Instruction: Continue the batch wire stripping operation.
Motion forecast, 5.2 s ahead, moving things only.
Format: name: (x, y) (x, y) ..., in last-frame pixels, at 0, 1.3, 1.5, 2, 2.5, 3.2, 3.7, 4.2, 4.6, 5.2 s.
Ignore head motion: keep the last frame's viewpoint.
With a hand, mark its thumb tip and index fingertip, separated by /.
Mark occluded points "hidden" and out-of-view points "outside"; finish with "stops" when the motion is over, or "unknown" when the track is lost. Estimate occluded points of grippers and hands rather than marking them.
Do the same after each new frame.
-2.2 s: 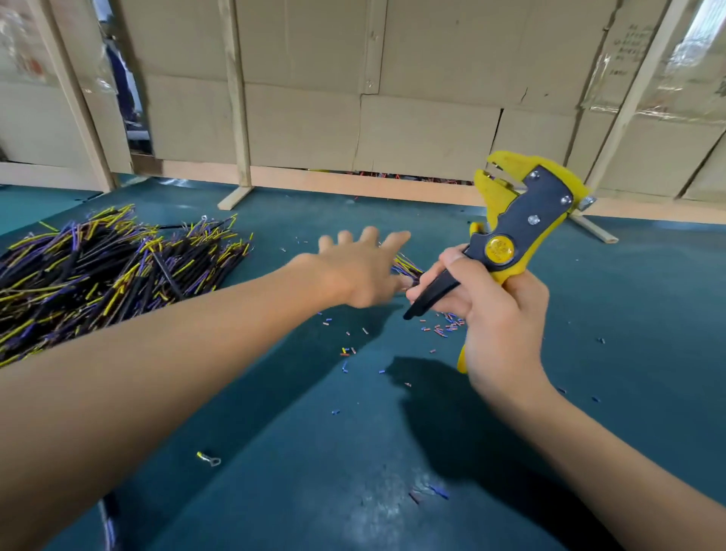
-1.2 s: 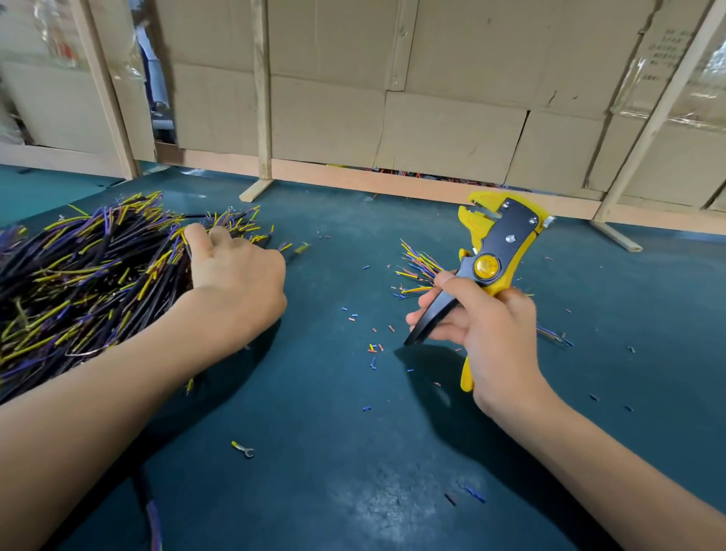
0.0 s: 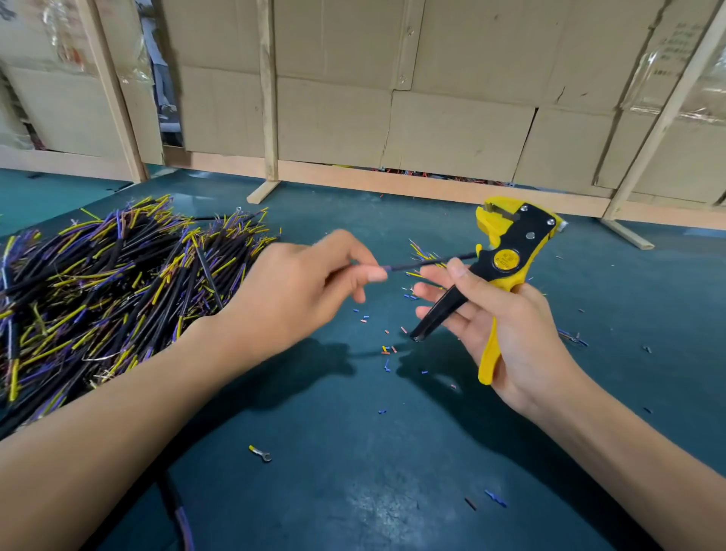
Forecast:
yellow and black wire stripper: (506, 258) (469, 271) (466, 273) (480, 273) (508, 262) (494, 262) (497, 262) (486, 267) (451, 289) (456, 291)
black three-core cable: (417, 264) (392, 241) (388, 246) (378, 259) (382, 252) (380, 252) (374, 250) (330, 226) (302, 215) (308, 210)
left hand: (378, 267)/(364, 266) (410, 300)/(412, 299) (412, 300)/(413, 300) (413, 313)/(405, 305) (400, 316)/(421, 309) (405, 283)/(417, 304) (407, 285)/(416, 296) (375, 240)/(391, 247) (362, 219)/(383, 223) (369, 226)/(379, 241)
right hand: (450, 273)/(441, 278) (413, 323)/(419, 304) (412, 323)/(417, 307) (422, 308)/(426, 291) (443, 286)/(452, 273) (431, 301)/(432, 281) (433, 297)/(434, 280) (439, 289)/(429, 292) (410, 332)/(396, 327) (412, 342)/(400, 330)

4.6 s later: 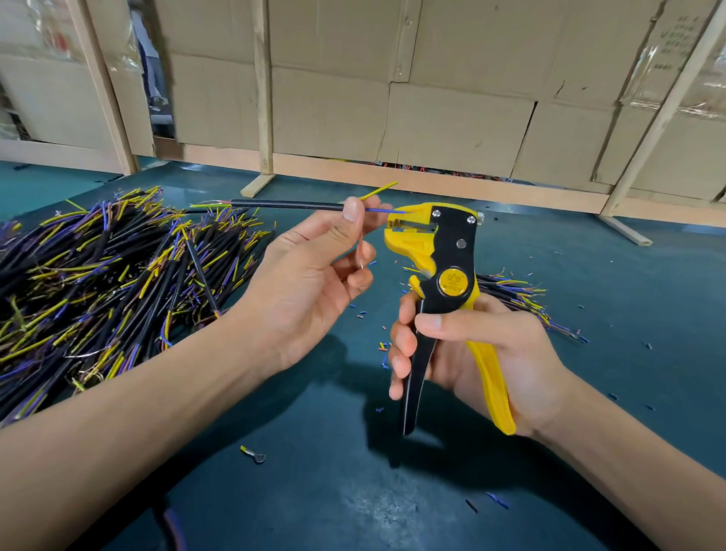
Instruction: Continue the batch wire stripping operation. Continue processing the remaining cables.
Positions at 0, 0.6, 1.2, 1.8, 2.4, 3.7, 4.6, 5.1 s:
yellow and black wire stripper: (453, 282) (459, 284) (470, 286) (482, 276) (491, 271) (458, 294) (477, 281) (490, 275)
black three-core cable: (297, 204) (304, 199) (300, 198) (309, 208) (282, 202) (302, 253) (306, 252) hidden
left hand: (360, 209)/(382, 213) (367, 217)/(377, 232) (372, 220)/(388, 227) (376, 220)/(399, 233) (357, 194)/(383, 186) (363, 233)/(380, 218) (372, 238)/(396, 224) (360, 231)/(363, 203)
right hand: (410, 327)/(396, 322) (412, 338)/(400, 325) (424, 334)/(418, 342) (456, 340)/(456, 337) (438, 326)/(430, 319) (407, 339)/(393, 343) (452, 339)/(447, 345) (463, 317)/(451, 330)

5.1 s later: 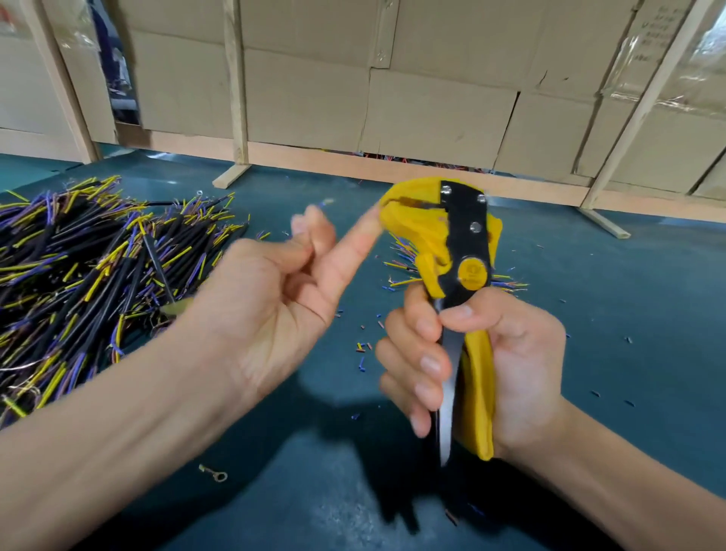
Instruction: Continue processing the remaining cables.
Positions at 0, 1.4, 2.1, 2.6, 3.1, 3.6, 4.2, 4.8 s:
yellow and black wire stripper: (470, 274) (484, 259) (493, 252) (507, 237) (497, 241) (477, 248) (498, 244) (479, 252)
black three-core cable with ring terminal: hidden hidden (316, 298) (388, 275) (381, 268) (373, 274) (357, 298) (364, 293)
left hand: (331, 226)/(335, 195) (212, 267)/(217, 254) (302, 292)/(295, 294) (389, 285)/(409, 261) (382, 272)/(408, 245) (386, 276)/(379, 267) (396, 284)/(389, 295) (387, 283)/(399, 276)
right hand: (441, 320)/(428, 334) (447, 277)/(425, 283) (456, 272)/(435, 279) (441, 276)/(445, 265) (430, 283)/(429, 267) (411, 291)/(414, 273) (415, 285)/(433, 262) (410, 282)/(426, 276)

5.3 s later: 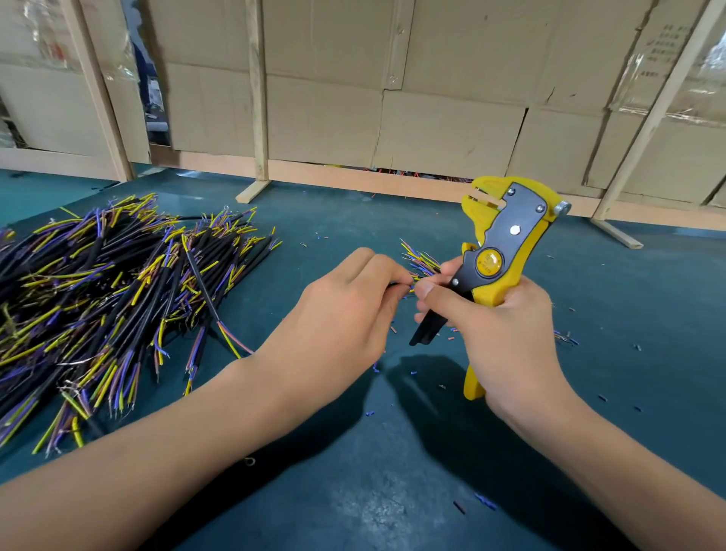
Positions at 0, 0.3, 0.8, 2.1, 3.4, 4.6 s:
yellow and black wire stripper: (490, 260) (488, 260) (474, 269) (451, 298) (456, 304) (468, 299)
black three-core cable with ring terminal: (399, 285) (386, 285) (351, 253) (344, 247) (325, 265) (375, 269)
left hand: (399, 286)/(405, 278) (396, 285)/(399, 279) (359, 251)/(361, 243) (356, 231)/(367, 220) (376, 243)/(382, 224) (360, 270)/(387, 261)
right hand: (427, 284)/(443, 281) (426, 289)/(441, 283) (416, 321)/(421, 303) (399, 341)/(401, 345) (398, 342)/(414, 363) (423, 348)/(462, 363)

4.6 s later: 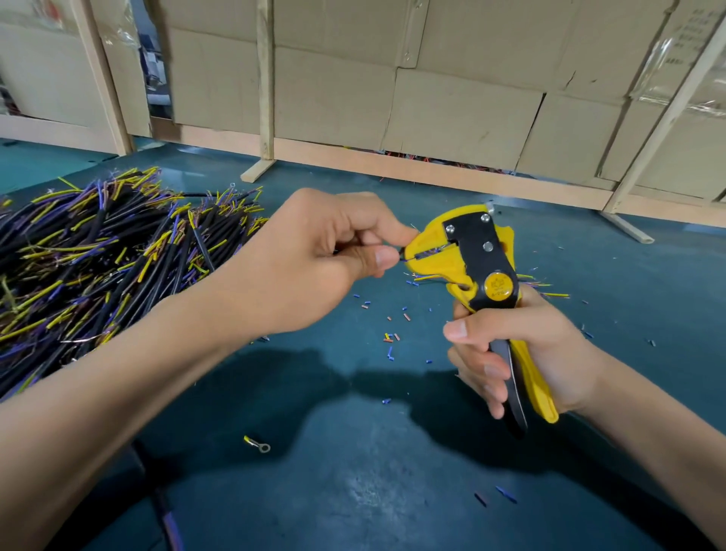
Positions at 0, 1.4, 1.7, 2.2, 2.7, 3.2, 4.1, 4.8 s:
yellow and black wire stripper: (496, 286) (525, 248) (522, 257) (482, 284) (484, 280) (478, 282) (487, 284) (495, 281)
black three-core cable with ring terminal: (397, 252) (371, 279) (339, 322) (346, 295) (346, 291) (343, 287) (349, 285) (358, 278)
left hand: (382, 253)/(410, 244) (413, 232)/(411, 251) (412, 224)/(419, 256) (390, 190)/(408, 222) (387, 194)/(401, 224) (389, 201)/(394, 229) (398, 199)/(410, 226) (399, 201)/(413, 222)
right hand: (447, 336)/(487, 352) (465, 268)/(441, 273) (455, 285)/(444, 290) (425, 313)/(411, 324) (430, 309)/(421, 323) (430, 307)/(429, 323) (431, 317)/(433, 333) (435, 315)/(438, 331)

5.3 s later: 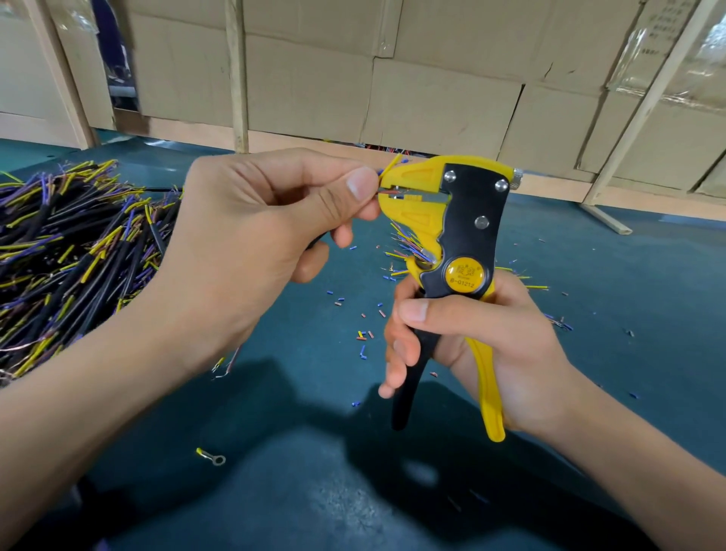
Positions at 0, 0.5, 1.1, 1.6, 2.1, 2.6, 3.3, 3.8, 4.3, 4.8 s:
yellow and black wire stripper: (464, 274) (457, 282) (464, 284) (469, 283) (467, 269) (502, 279) (587, 206) (515, 223) (489, 236) (486, 237)
black three-core cable with ring terminal: (314, 241) (296, 251) (302, 248) (381, 200) (374, 215) (370, 259) (465, 263) hidden hidden hidden
left hand: (360, 188)/(360, 195) (360, 181)/(336, 157) (362, 184)/(338, 162) (367, 189)/(338, 177) (371, 217)/(374, 218) (353, 255)/(416, 224) (460, 245)/(478, 229) (197, 259)/(175, 238) (203, 241)/(189, 215) (199, 180)/(187, 170)
right hand: (399, 311)/(402, 334) (394, 322)/(395, 335) (400, 324)/(396, 341) (417, 346)/(429, 358) (435, 329)/(443, 342) (499, 348)/(502, 354) (527, 234)/(532, 246) (498, 243)/(500, 261) (476, 253)/(493, 277) (474, 257)/(485, 276)

